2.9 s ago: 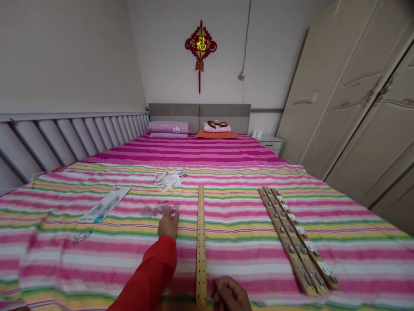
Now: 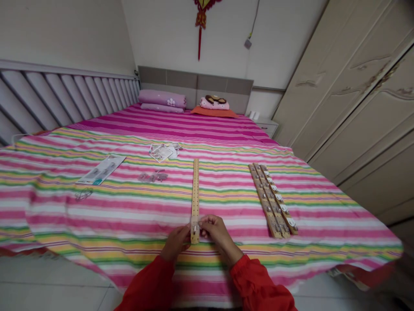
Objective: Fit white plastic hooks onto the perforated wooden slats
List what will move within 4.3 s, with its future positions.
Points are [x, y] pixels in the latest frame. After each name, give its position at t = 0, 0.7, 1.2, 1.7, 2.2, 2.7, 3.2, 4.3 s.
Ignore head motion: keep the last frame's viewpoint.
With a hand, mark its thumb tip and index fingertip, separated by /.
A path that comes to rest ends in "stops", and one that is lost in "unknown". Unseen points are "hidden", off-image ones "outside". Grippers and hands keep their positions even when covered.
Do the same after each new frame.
clear plastic adhesive hook: hidden hidden hidden hidden [143, 177] [144, 178] [174, 192] [197, 222]
left hand: [195, 223]/[194, 231] [197, 222]/[195, 234] [197, 216]/[194, 230] [197, 214]/[192, 228] [150, 179]/[148, 185] [142, 176]/[139, 180] [166, 201]/[168, 198] [191, 230]/[197, 230]
right hand: [199, 222]/[201, 223] [197, 222]/[202, 226] [196, 228]/[199, 236] [196, 229]/[199, 239] [205, 226]/[203, 238] [208, 223]/[207, 232] [206, 215]/[205, 225] [203, 221]/[202, 226]

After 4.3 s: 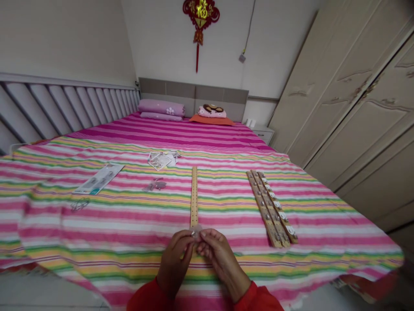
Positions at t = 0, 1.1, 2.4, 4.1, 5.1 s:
clear plastic adhesive hook: [195, 232] [195, 216] [195, 219] [196, 219] [195, 222]
left hand: [190, 241]/[196, 240] [189, 227]/[190, 220] [191, 220]/[188, 226] [195, 207]/[191, 220] [149, 186]/[149, 191]
right hand: [202, 231]/[201, 236] [197, 209]/[197, 213] [197, 210]/[195, 211] unknown

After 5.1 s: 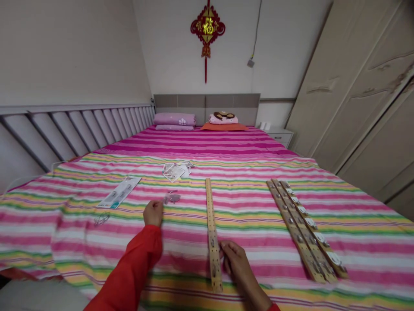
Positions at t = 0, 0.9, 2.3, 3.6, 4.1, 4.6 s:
clear plastic adhesive hook: [165, 200] [180, 203] [211, 221] stops
left hand: [164, 199]/[164, 204] [179, 208]/[176, 209] [204, 225]/[207, 221] [208, 224]/[212, 221] [208, 224]/[211, 219] [208, 224]/[210, 216]
right hand: [222, 241]/[219, 248] [225, 237]/[224, 242] [215, 221]/[215, 221] [214, 223]/[219, 223] [215, 225]/[211, 216] [213, 226]/[209, 213]

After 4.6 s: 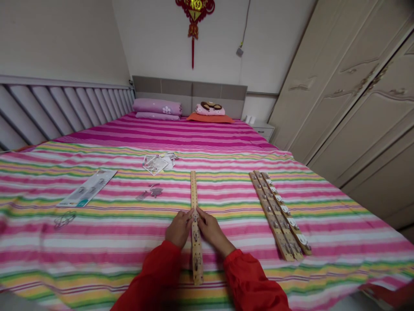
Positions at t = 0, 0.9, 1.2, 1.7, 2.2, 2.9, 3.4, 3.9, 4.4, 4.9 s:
clear plastic adhesive hook: hidden hidden [145, 192] [168, 206] [193, 222] [197, 218] [196, 199] stops
right hand: [197, 219]/[193, 207] [202, 214]/[201, 208] [203, 213]/[201, 209] [206, 212]/[204, 209] [190, 230]/[195, 224] [203, 210]/[204, 212] [199, 197]/[199, 197] [198, 198]/[196, 196] [198, 198]/[196, 197] [197, 199]/[193, 194]

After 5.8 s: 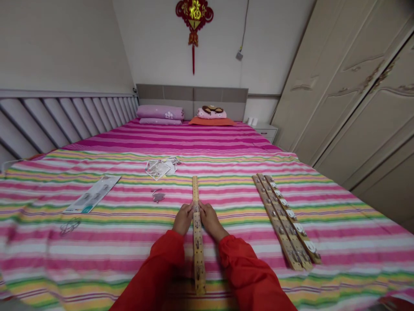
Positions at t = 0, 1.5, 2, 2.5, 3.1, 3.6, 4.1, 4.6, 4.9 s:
clear plastic adhesive hook: [158, 198] [159, 199] [164, 206] [165, 208] [177, 210] [175, 212] [185, 211] [218, 218] [219, 222]
clear plastic adhesive hook: hidden [158, 201] [162, 208] [163, 210] [171, 211] [172, 216] [165, 219] stops
left hand: [195, 208]/[197, 204] [157, 199]/[154, 202] [156, 209]/[157, 206] [159, 211]/[161, 207] [169, 216]/[166, 212] [170, 220]/[167, 215] [163, 216]/[159, 208] [203, 228]/[191, 213] [205, 226]/[193, 205]
right hand: [200, 208]/[194, 203] [203, 205]/[201, 204] [203, 205]/[201, 206] [203, 205]/[201, 207] [183, 211]/[183, 217] [177, 212]/[179, 216] [190, 205]/[193, 212] [225, 213]/[225, 220] [225, 217]/[226, 224]

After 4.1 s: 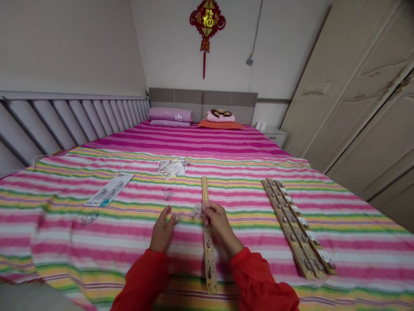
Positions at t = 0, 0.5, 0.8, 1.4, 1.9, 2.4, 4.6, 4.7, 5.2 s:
clear plastic adhesive hook: [197, 211] [229, 219] [231, 224] [220, 206] [209, 196] stops
left hand: [175, 214]/[171, 207] [213, 229]/[201, 214] [214, 227]/[202, 206] [202, 213]/[202, 207] [199, 202]/[203, 194] [200, 204]/[205, 196] [199, 208]/[206, 202] [197, 207]/[203, 201] [177, 221]/[172, 212]
right hand: [202, 205]/[204, 212] [236, 215]/[236, 223] [237, 219]/[237, 226] [224, 201]/[226, 205] [210, 193]/[212, 194] [209, 194]/[211, 194] unknown

